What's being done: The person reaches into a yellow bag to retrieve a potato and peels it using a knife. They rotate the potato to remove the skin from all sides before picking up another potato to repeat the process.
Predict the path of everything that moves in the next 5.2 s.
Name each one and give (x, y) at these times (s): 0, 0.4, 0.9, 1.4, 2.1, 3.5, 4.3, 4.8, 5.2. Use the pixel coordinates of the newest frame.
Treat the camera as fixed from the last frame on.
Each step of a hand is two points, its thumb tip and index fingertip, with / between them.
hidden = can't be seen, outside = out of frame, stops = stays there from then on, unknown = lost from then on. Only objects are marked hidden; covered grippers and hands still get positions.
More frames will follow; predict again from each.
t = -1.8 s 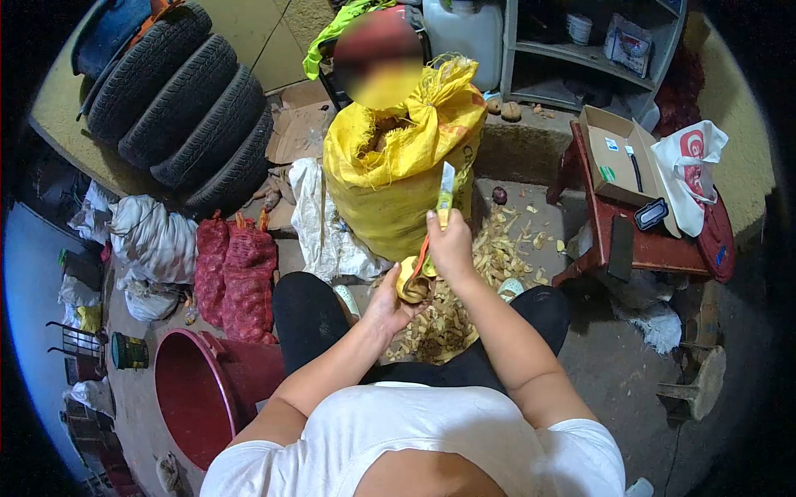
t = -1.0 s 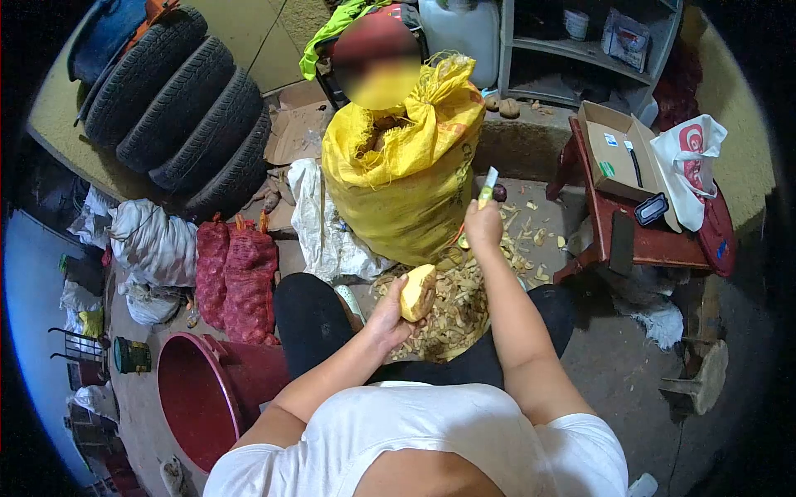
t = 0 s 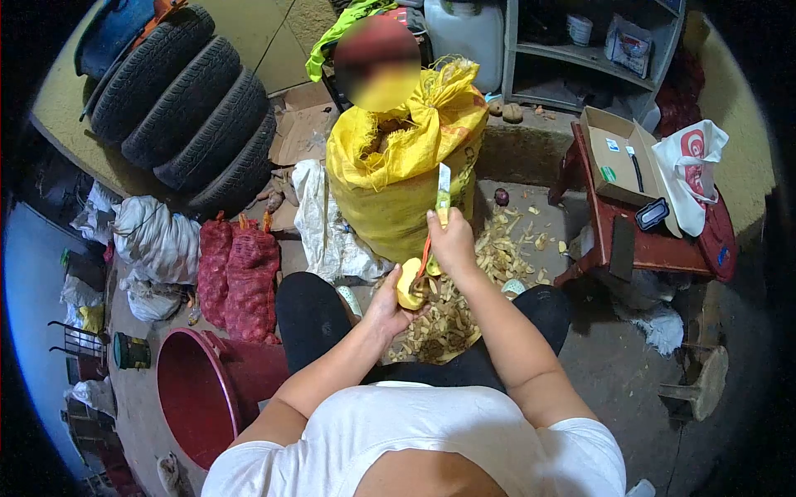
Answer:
potato: (410, 285) (414, 284) (421, 298) (408, 292) (421, 302) (371, 252) (360, 248) stops
knife with yellow-green handle: (443, 206) (439, 209) (465, 200) (410, 237) (459, 202) (404, 264) (398, 262) (398, 266) (396, 272)
orange peeler: (425, 255) (421, 262) (445, 242) (447, 272) (441, 245) (418, 314) (423, 320) stops
left hand: (395, 266)/(418, 268) (398, 268)/(420, 268) (413, 277)/(429, 281) (396, 275)/(418, 275) (412, 278)/(430, 286) (357, 249)/(369, 241) (375, 257)/(361, 232) (379, 258)/(363, 230) (376, 265)/(366, 230)
right hand: (432, 213)/(440, 221) (428, 219)/(437, 227) (456, 205)/(465, 212) (418, 236)/(411, 255) (449, 205)/(456, 213) (397, 276)/(407, 273) (397, 277)/(412, 274) (397, 279)/(412, 277) (397, 287)/(408, 281)

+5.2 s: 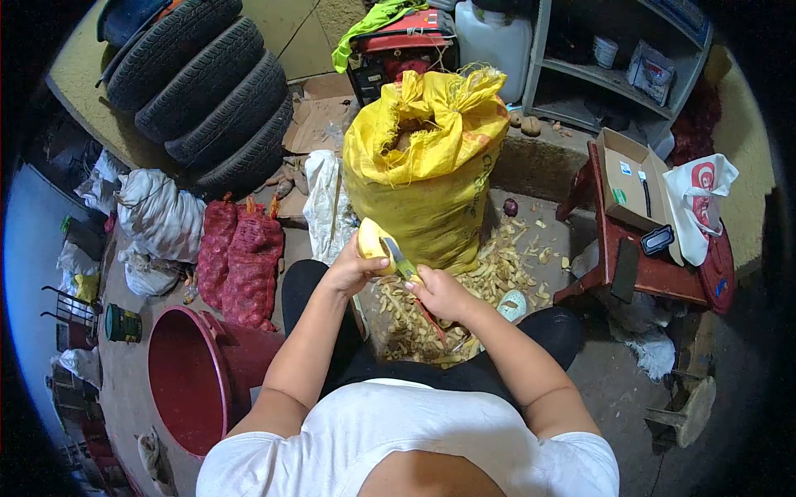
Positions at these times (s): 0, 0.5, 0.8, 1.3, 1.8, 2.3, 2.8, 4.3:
potato: (376, 245) (377, 245) (376, 245) (370, 248) (375, 254) (379, 255) (376, 252) (367, 264)
knife with yellow-green handle: (408, 271) (411, 270) (411, 270) (408, 275) (405, 275) (407, 276) (410, 279) (400, 291)
left hand: (390, 261)/(383, 226) (395, 259)/(382, 227) (392, 261)/(383, 230) (379, 257)/(371, 230) (390, 264)/(375, 237) (392, 263)/(377, 238) (385, 260)/(376, 235) (377, 278)/(366, 245)
right hand: (408, 285)/(418, 281) (406, 283)/(410, 280) (408, 283)/(411, 282) (415, 288)/(418, 276) (419, 290)/(418, 280) (420, 292)/(420, 281) (411, 293)/(413, 277) (396, 302)/(416, 299)

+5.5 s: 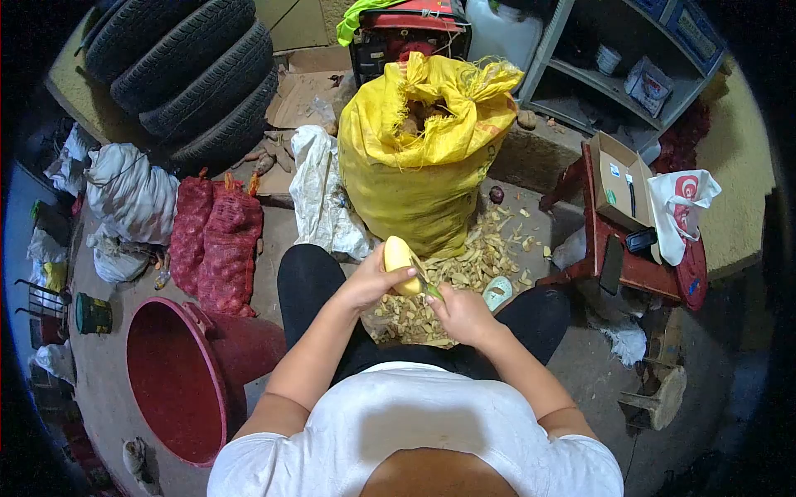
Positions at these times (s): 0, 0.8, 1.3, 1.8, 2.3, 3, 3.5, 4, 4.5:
potato: (402, 265) (397, 264) (395, 256) (399, 243) stops
knife with yellow-green handle: (430, 290) (455, 269) (447, 276) (435, 272) (435, 272) (436, 269) (431, 272) stops
orange peeler: hidden (476, 323) (483, 322) (456, 328) stops
left hand: (413, 268)/(409, 248) (397, 252)/(402, 250) (399, 276)/(400, 236) (420, 267)/(397, 223) (422, 262)/(398, 224) (427, 258)/(402, 222) (427, 250)/(397, 224) (427, 250)/(401, 225) (418, 249)/(401, 229)
right hand: (429, 300)/(441, 291) (457, 266)/(452, 288) (453, 274)/(446, 295) (441, 272)/(431, 298) (439, 271)/(431, 294) (440, 269)/(433, 292) (433, 272)/(431, 295) stops

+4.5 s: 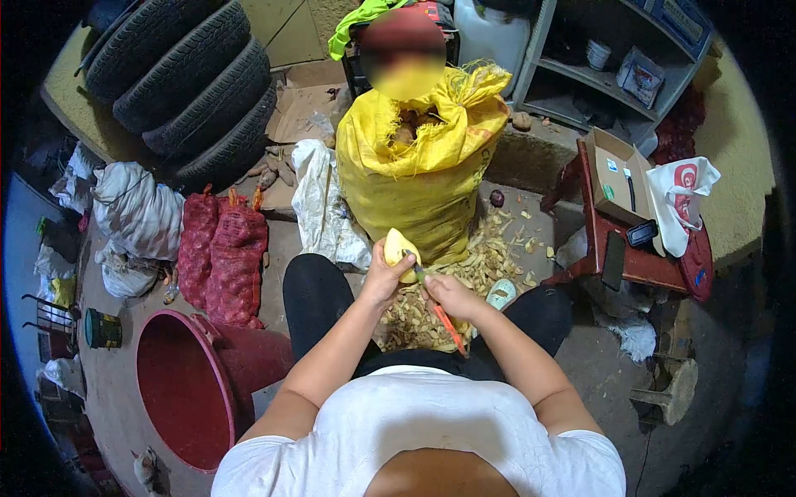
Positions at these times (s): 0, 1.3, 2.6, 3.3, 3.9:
potato: (400, 252) (400, 263) (403, 263) (402, 269) (407, 272)
orange peeler: (449, 327) (445, 326) (456, 346) (463, 335) (458, 321)
left hand: (413, 255)/(397, 236) (399, 256)/(398, 245) (408, 272)/(397, 243) (412, 277)/(400, 253) (410, 279)/(411, 259)

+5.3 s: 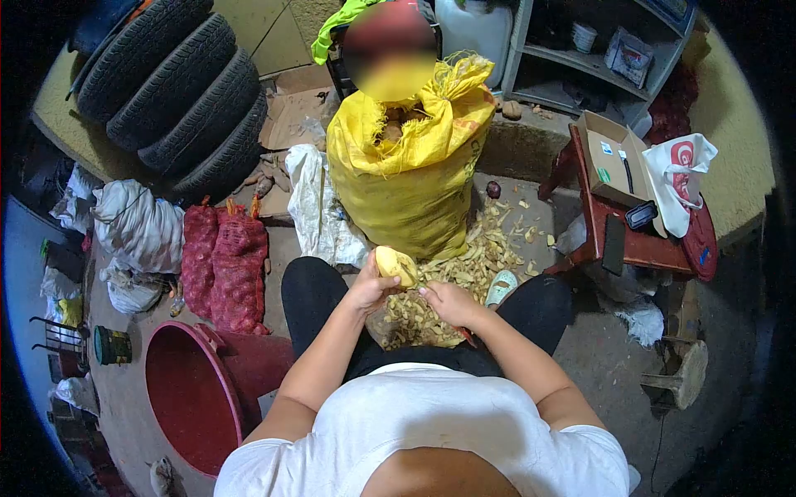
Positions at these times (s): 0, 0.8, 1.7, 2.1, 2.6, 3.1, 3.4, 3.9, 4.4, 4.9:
knife with yellow-green handle: (423, 288) (431, 284) (435, 285) (430, 287) (440, 286) (436, 281) (438, 276) (442, 261) (426, 279) (425, 279)
orange peeler: (465, 333) hidden (471, 326) (465, 324) (484, 324) (473, 327) hidden hidden hidden hidden
right hand: (422, 292)/(431, 297) (432, 290)/(446, 294) (439, 279)/(442, 306) (437, 278)/(435, 306) (444, 280)/(448, 307) (438, 287)/(448, 291) (440, 283)/(441, 272) (448, 276)/(444, 250) (442, 298)/(427, 275) (440, 296)/(424, 274)

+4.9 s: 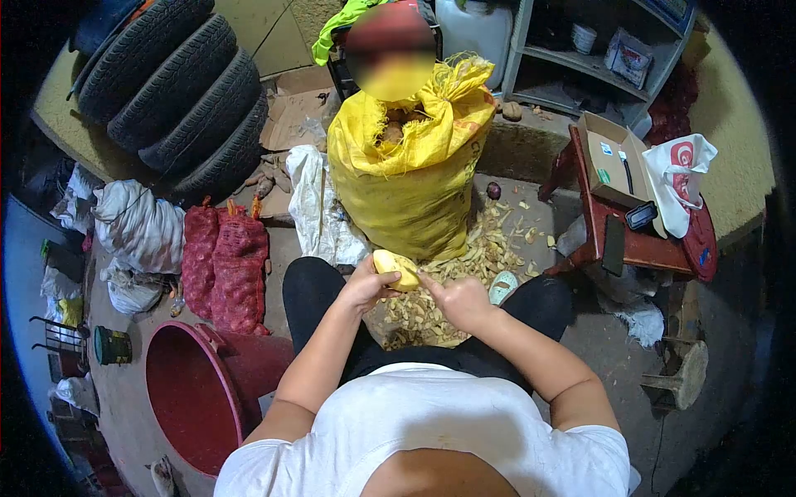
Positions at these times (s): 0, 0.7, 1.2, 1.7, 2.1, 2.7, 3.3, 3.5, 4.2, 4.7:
potato: (397, 270) (397, 268) (399, 269) (397, 264) (396, 266) (403, 264) (401, 260) (405, 266) (396, 281) (159, 340)
knife with yellow-green handle: (425, 280) (431, 283) (438, 290) (443, 278) (466, 256) (430, 270) (477, 237) (476, 249) (491, 207) (485, 226)
orange peeler: hidden hidden hidden (473, 309) (462, 272) (457, 314) (478, 277) (469, 266) (474, 237) (478, 243)
left hand: (401, 274)/(398, 258) (398, 271)/(398, 254) (400, 280)/(398, 251) (398, 271)/(393, 248) (394, 262)/(395, 244) (391, 250)/(400, 243) (392, 250)/(397, 241) (411, 285)/(406, 244) (395, 300)/(399, 259) (170, 344)/(148, 335)
right hand: (441, 297)/(425, 274) (438, 291)/(428, 273) (439, 293)/(424, 276) (447, 271)/(432, 270) (455, 241)/(449, 246) (427, 289)/(418, 267) (472, 230)/(468, 238) (469, 234)/(466, 239) (489, 199)/(485, 199) (483, 214)/(479, 222)

